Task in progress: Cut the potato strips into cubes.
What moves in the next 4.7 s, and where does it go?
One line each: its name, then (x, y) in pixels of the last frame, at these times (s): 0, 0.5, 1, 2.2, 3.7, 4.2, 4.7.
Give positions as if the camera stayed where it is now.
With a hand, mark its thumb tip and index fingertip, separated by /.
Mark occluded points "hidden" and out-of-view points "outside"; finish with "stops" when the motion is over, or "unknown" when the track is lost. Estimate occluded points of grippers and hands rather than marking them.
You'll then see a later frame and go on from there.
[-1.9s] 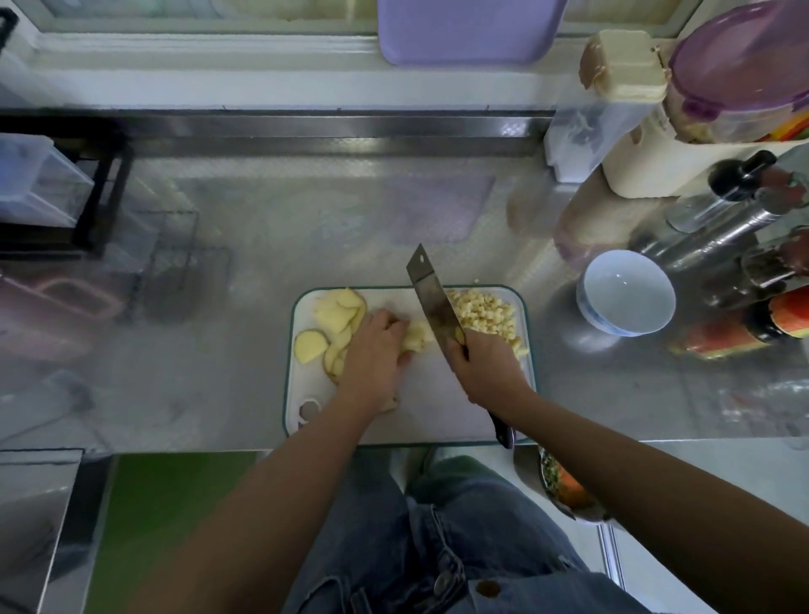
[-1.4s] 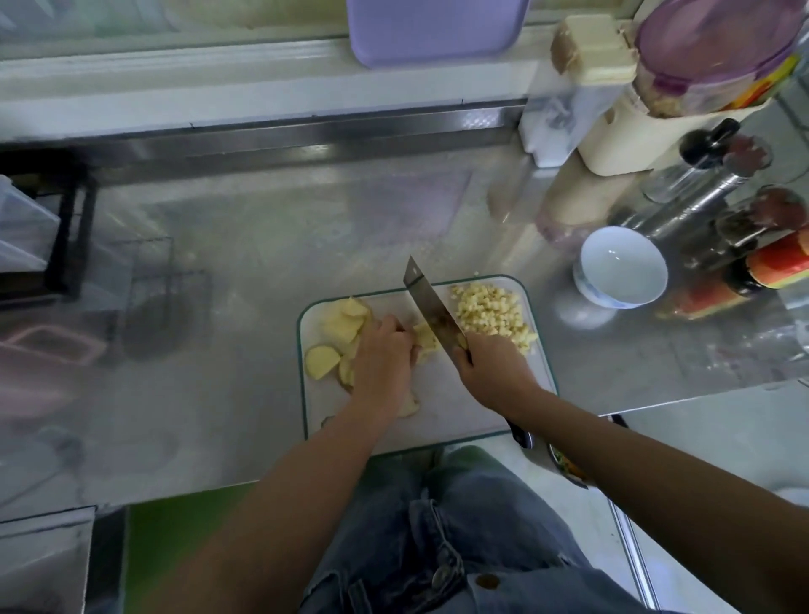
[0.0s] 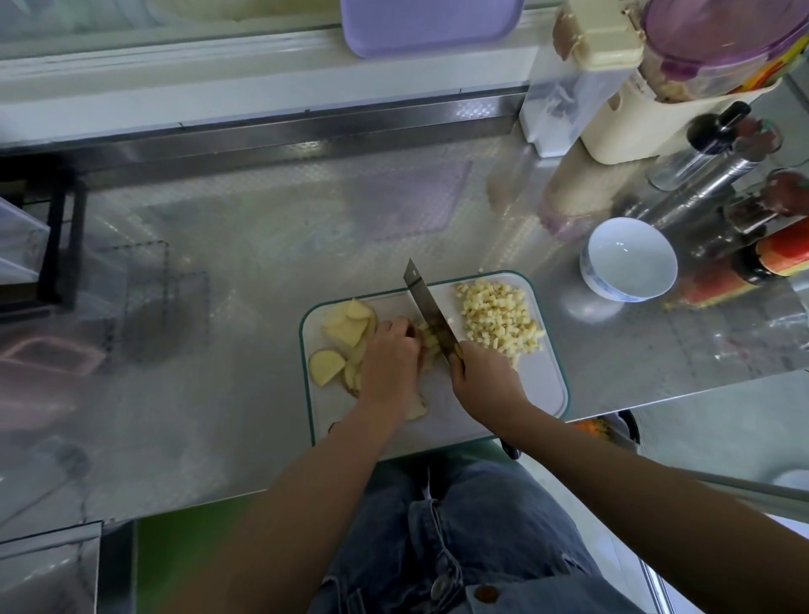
left hand: (416, 341)/(415, 338) (420, 363)/(419, 329) (424, 362)/(416, 329) (421, 362)/(415, 331) (415, 343)/(418, 341) stops

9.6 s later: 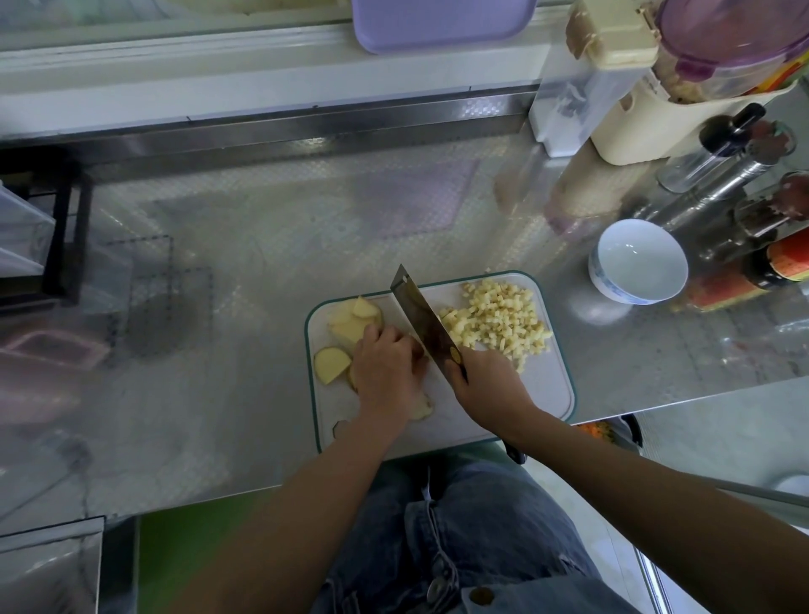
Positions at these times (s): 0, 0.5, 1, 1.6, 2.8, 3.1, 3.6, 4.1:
black-handled cleaver: (437, 339) (455, 321) (432, 347) (463, 331) (440, 347) (431, 359) (438, 352) (430, 345)
left hand: (421, 348)/(415, 347) (422, 357)/(414, 348) (409, 367)/(390, 347) (407, 364)/(391, 345) (408, 316)/(420, 335) (394, 322)/(399, 335) (405, 320)/(408, 328) (394, 317)/(406, 324)
right hand: (449, 356)/(457, 373) (465, 340)/(476, 362) (447, 362)/(460, 385) (475, 352)/(487, 374) (467, 361)/(478, 373) (453, 333)/(433, 301) (471, 322)/(466, 317) (477, 322)/(474, 322)

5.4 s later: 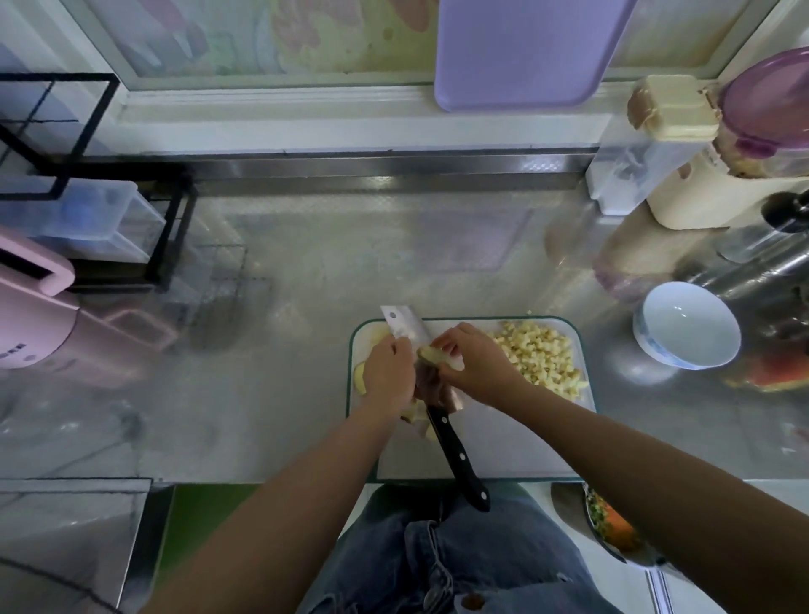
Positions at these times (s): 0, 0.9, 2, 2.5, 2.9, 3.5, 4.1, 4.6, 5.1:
black-handled cleaver: (425, 380) (397, 369) (519, 360) (499, 387) (519, 375) (504, 367) (498, 352) (486, 358) (499, 353)
small bunch of potato strips: (437, 357) (439, 362) (457, 359) (456, 350) (480, 364) (476, 368) (472, 368) (468, 367) (476, 368)
left hand: (397, 340)/(407, 362) (360, 330)/(371, 352) (452, 370)/(450, 348) (455, 353)/(443, 341) (478, 365)/(471, 353) (469, 365)/(471, 362) (462, 372)/(460, 364) (464, 370)/(462, 369) (462, 389)/(460, 380)
right hand: (435, 364)/(437, 349) (453, 365)/(444, 356) (526, 383)/(533, 396) (511, 415)/(515, 418) (533, 399)/(543, 406) (518, 388)/(526, 395) (511, 376)/(520, 382) (502, 386)/(505, 384) (515, 376)/(523, 386)

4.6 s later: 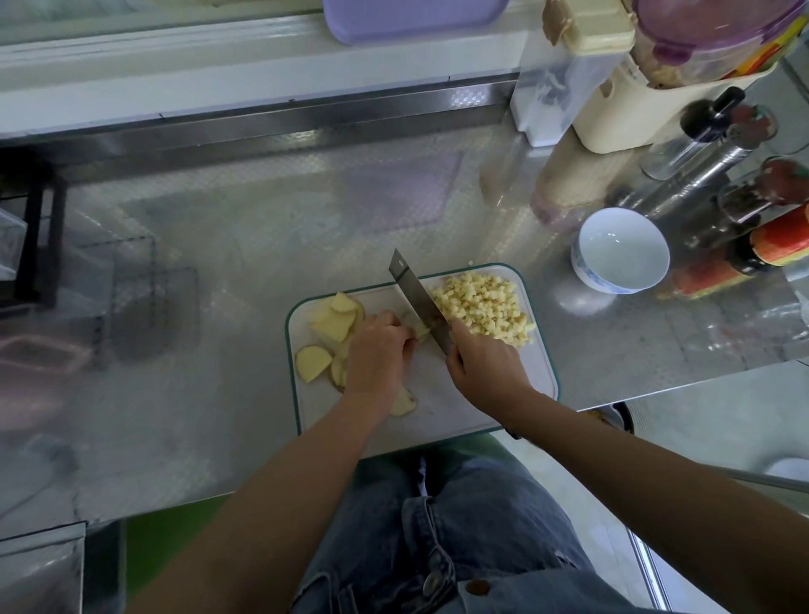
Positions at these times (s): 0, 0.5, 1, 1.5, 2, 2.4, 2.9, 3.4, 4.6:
black-handled cleaver: (432, 319) (444, 313) (434, 324) (432, 322) (430, 324) (435, 312) (426, 326) (447, 312) (431, 323)
left hand: (412, 336)/(410, 334) (413, 356)/(410, 347) (416, 348)/(405, 336) (417, 348)/(408, 334) (408, 353)/(402, 340) (411, 352)/(404, 336) (405, 353)/(400, 340) (427, 347)/(418, 332) (417, 349)/(409, 338)
right hand: (452, 345)/(455, 342) (463, 333)/(472, 342) (454, 345)/(459, 350) (450, 346)/(455, 346) (449, 346)/(454, 347) (452, 332)/(457, 338) (441, 348)/(445, 346) (464, 334)/(470, 341) (447, 349)/(453, 352)

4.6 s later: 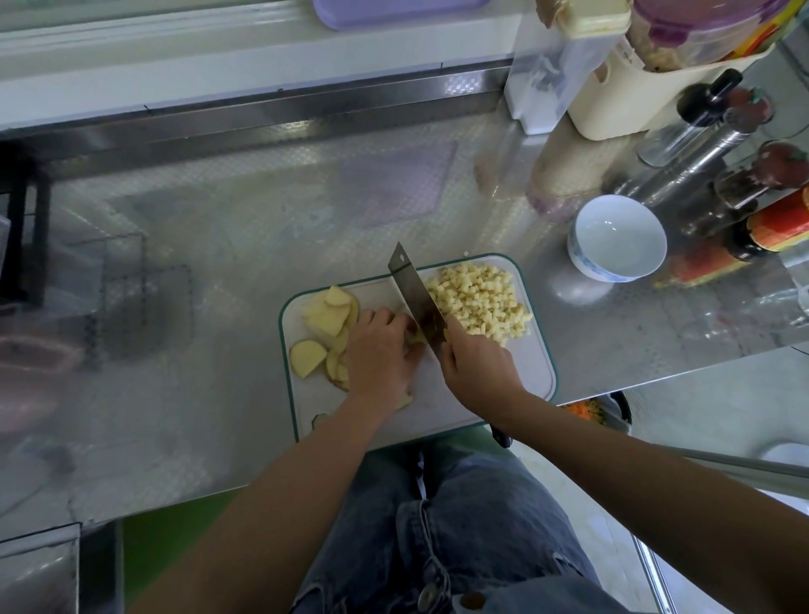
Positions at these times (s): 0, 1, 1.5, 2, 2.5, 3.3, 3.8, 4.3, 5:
black-handled cleaver: (427, 315) (425, 313) (416, 320) (421, 316) (446, 301) (431, 320) (413, 318) (398, 304) (441, 299)
left hand: (414, 342)/(405, 331) (405, 343)/(401, 341) (403, 341)/(400, 336) (389, 347)/(389, 333) (390, 330)/(389, 335) (403, 294)/(421, 308) (391, 295)/(401, 309) (370, 285)/(384, 309) (368, 325)/(374, 321)
right hand: (443, 341)/(449, 344) (440, 336)/(445, 337) (433, 344)/(438, 342) (438, 340)/(445, 343) (457, 329)/(468, 326) (458, 324)/(447, 294) (435, 313)/(423, 278) (403, 360)/(406, 296) (458, 324)/(462, 334)

